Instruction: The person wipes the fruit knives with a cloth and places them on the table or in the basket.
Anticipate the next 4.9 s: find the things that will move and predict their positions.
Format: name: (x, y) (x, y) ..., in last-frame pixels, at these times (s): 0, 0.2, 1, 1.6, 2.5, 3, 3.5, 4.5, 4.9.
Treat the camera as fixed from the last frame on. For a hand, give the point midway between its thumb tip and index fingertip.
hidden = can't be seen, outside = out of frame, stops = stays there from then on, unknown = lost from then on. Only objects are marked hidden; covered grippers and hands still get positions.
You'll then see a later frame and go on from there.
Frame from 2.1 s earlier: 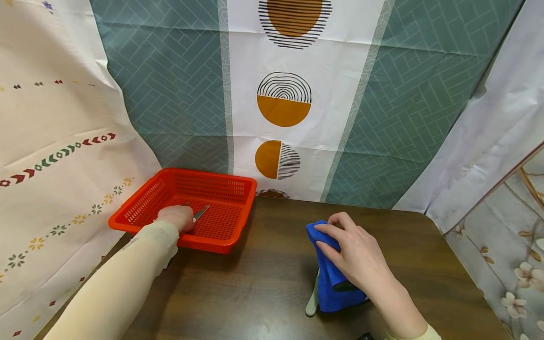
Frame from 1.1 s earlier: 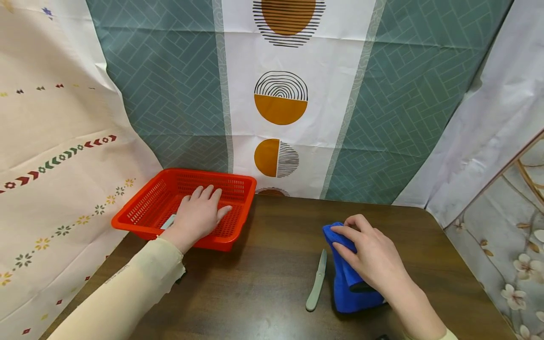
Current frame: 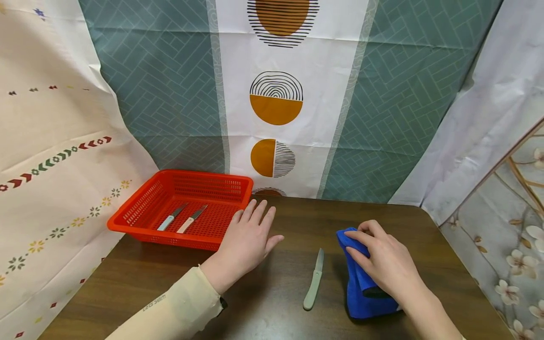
blue cloth: (363, 279) (364, 279) (368, 283) (368, 283) (368, 282) (364, 281) (353, 273) (325, 258) (314, 258)
green-handled fruit knife: (315, 280) (315, 280) (315, 280) (320, 268) (317, 275) (305, 268) (290, 251) (270, 229) (273, 229)
left hand: (275, 224) (286, 233) (313, 271) (317, 283) (305, 283) (294, 272) (284, 258) (265, 239) (268, 238)
right hand: (344, 244) (346, 244) (352, 246) (352, 246) (352, 247) (348, 244) (337, 238) (310, 224) (298, 226)

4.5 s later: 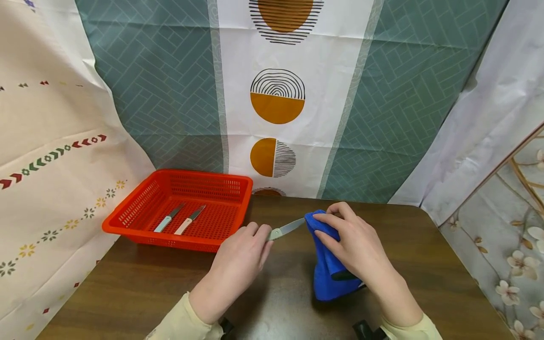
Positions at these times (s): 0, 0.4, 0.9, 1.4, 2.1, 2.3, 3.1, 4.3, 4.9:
blue cloth: (329, 261) (318, 261) (312, 269) (313, 268) (319, 261) (320, 260) (326, 257) (314, 266) (311, 269)
right hand: (313, 226) (301, 228) (292, 236) (293, 235) (303, 229) (305, 227) (313, 223) (295, 234) (291, 237)

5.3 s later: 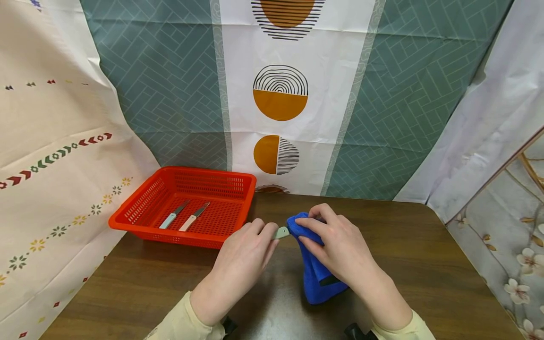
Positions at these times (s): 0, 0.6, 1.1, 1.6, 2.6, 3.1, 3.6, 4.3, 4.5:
blue cloth: (316, 263) (321, 259) (326, 256) (331, 254) (324, 254) (317, 263) (315, 265) (319, 262) (322, 259)
right hand: (296, 232) (303, 228) (311, 224) (316, 220) (308, 223) (298, 232) (295, 234) (300, 230) (304, 228)

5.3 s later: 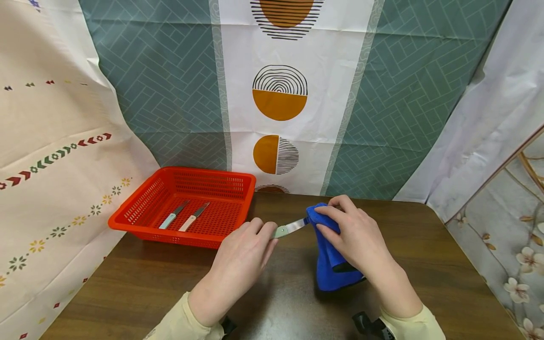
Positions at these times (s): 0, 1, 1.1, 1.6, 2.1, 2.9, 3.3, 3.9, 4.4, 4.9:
blue cloth: (331, 252) (337, 248) (337, 248) (336, 248) (334, 248) (330, 250) (327, 252) (317, 261) (313, 267) (313, 266)
left hand: (272, 238) (269, 234) (268, 233) (267, 230) (261, 233) (267, 231) (269, 233) (272, 236) (276, 238) (276, 239)
right hand: (315, 220) (323, 216) (323, 215) (323, 214) (321, 215) (317, 217) (312, 220) (298, 230) (292, 236) (293, 235)

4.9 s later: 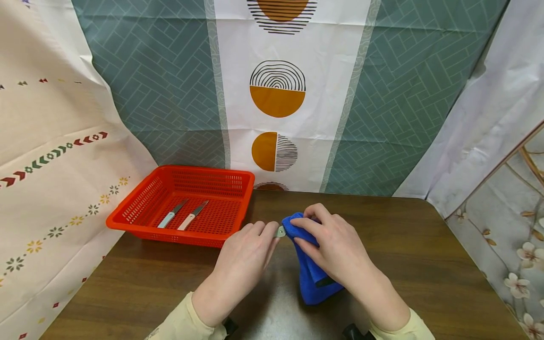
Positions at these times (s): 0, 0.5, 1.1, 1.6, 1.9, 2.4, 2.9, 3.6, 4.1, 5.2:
blue cloth: (312, 264) (315, 263) (319, 259) (324, 256) (326, 254) (331, 252) (334, 250) (317, 262) (312, 266) (319, 260)
right hand: (291, 233) (295, 231) (301, 227) (307, 223) (311, 221) (317, 218) (319, 215) (298, 229) (292, 234) (301, 227)

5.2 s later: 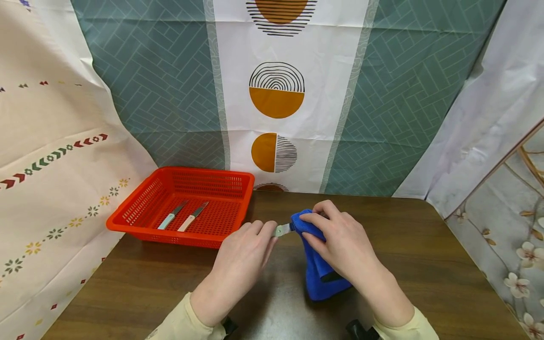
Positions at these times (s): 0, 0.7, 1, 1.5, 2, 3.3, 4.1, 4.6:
blue cloth: (319, 261) (325, 256) (329, 255) (336, 250) (320, 258) (315, 263) (320, 258) (324, 256)
right hand: (301, 228) (309, 223) (315, 221) (321, 216) (302, 226) (294, 232) unknown

